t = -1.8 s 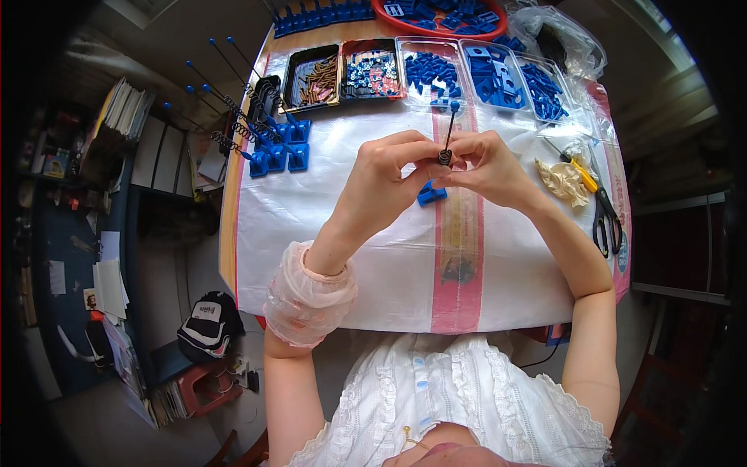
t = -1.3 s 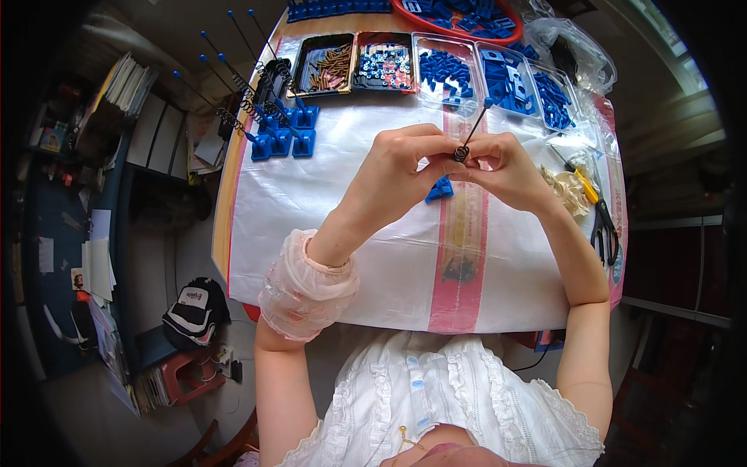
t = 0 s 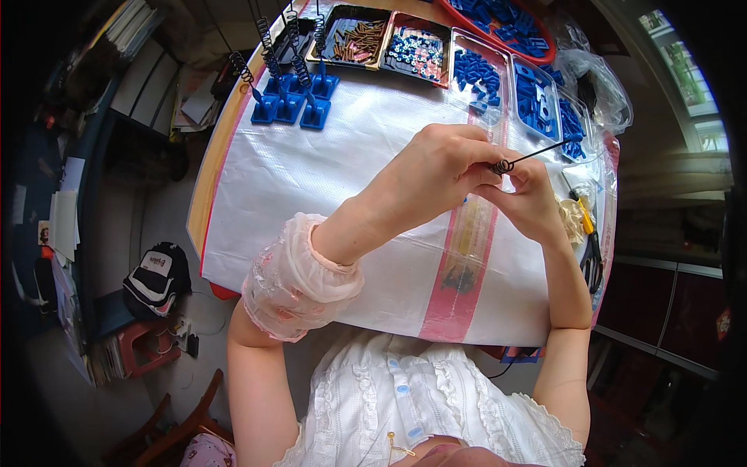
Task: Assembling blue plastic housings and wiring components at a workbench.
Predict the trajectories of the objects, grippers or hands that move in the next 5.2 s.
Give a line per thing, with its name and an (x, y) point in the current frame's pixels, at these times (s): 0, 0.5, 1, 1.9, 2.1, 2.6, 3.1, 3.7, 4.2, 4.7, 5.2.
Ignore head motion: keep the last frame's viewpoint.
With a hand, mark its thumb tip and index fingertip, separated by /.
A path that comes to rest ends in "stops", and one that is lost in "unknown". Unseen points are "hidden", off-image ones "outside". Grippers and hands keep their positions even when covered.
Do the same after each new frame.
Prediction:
left hand: (491, 176)/(503, 163) (490, 178)/(501, 163) (494, 177)/(508, 160) (495, 182)/(522, 159) (496, 183)/(522, 159) (496, 181)/(523, 160) (494, 181)/(523, 159) (493, 179)/(517, 159) stops

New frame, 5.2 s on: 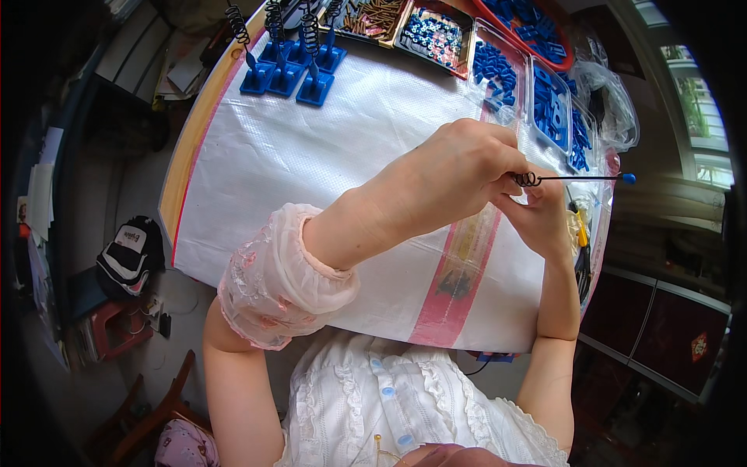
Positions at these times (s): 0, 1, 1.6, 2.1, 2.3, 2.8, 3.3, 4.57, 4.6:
black coiled antenna with blue base and tip: (528, 180) (528, 180) (528, 180) (528, 180) (528, 180) (528, 180) (528, 181) (512, 179) (511, 177)
right hand: (488, 195)/(487, 168) (487, 195)/(487, 173) (487, 195)/(487, 171) (486, 194)/(487, 172) (487, 195)/(489, 173) (486, 194)/(488, 176) (487, 194)/(487, 175) (481, 190)/(484, 183) (479, 190)/(483, 184)

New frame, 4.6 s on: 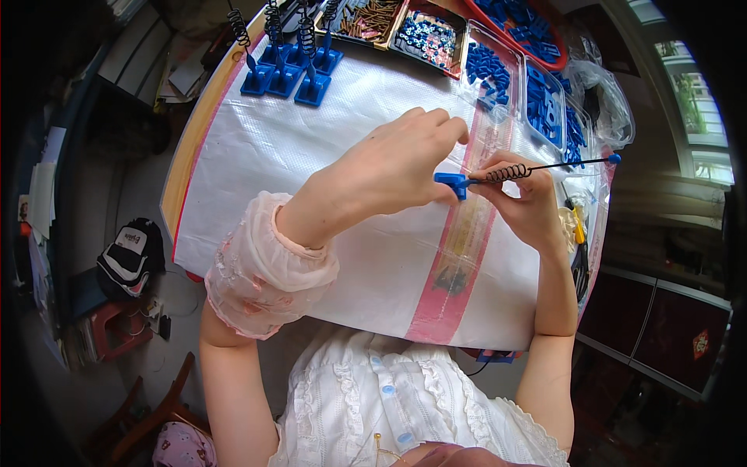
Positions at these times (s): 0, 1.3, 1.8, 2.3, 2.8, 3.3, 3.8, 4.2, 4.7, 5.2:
black coiled antenna with blue base and tip: (505, 174) (538, 171) (559, 182) (557, 204) (552, 223) (548, 223) (547, 228) (546, 214) (542, 204) (542, 205)
left hand: (456, 187)/(473, 141) (467, 189)/(472, 170) (496, 211)/(502, 205) (496, 209)/(500, 201) (489, 212)/(498, 199) unknown
right hand: (474, 187)/(478, 181) (493, 184)/(495, 170) (517, 201)/(518, 187) (509, 208)/(514, 195) (502, 215)/(507, 203) (498, 215)/(504, 204) (498, 216)/(504, 206) (497, 214)/(502, 206) stops

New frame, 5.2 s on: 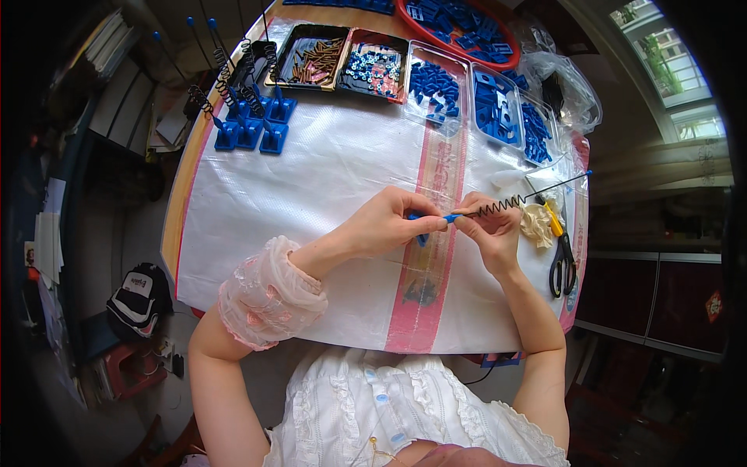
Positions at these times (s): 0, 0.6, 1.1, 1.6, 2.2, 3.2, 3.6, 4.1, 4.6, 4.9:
black coiled antenna with blue base and tip: (498, 207) (497, 212) (500, 226) (495, 224) (495, 226) (489, 227) stops
left hand: (444, 226)/(441, 230) (440, 225)/(442, 219) (437, 223)/(441, 212) (436, 223)/(442, 210) (436, 217)/(446, 206) (432, 223)/(437, 212) stops

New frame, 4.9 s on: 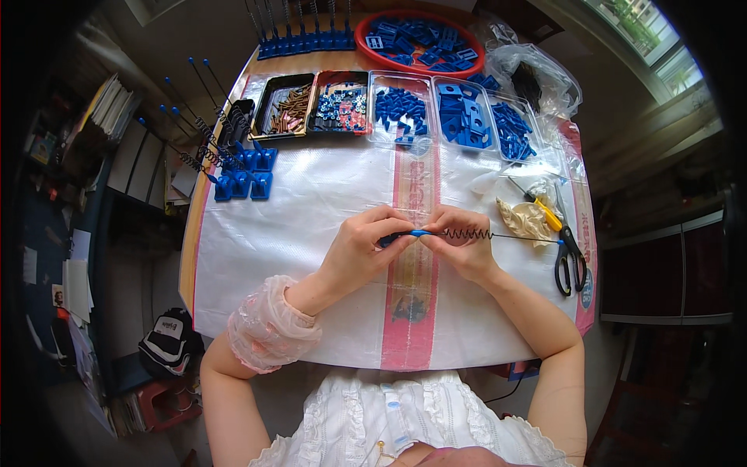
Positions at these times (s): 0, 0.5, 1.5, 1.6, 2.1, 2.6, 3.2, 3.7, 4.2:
left hand: (407, 239)/(412, 227) (409, 240)/(412, 228) (408, 242)/(415, 237) stops

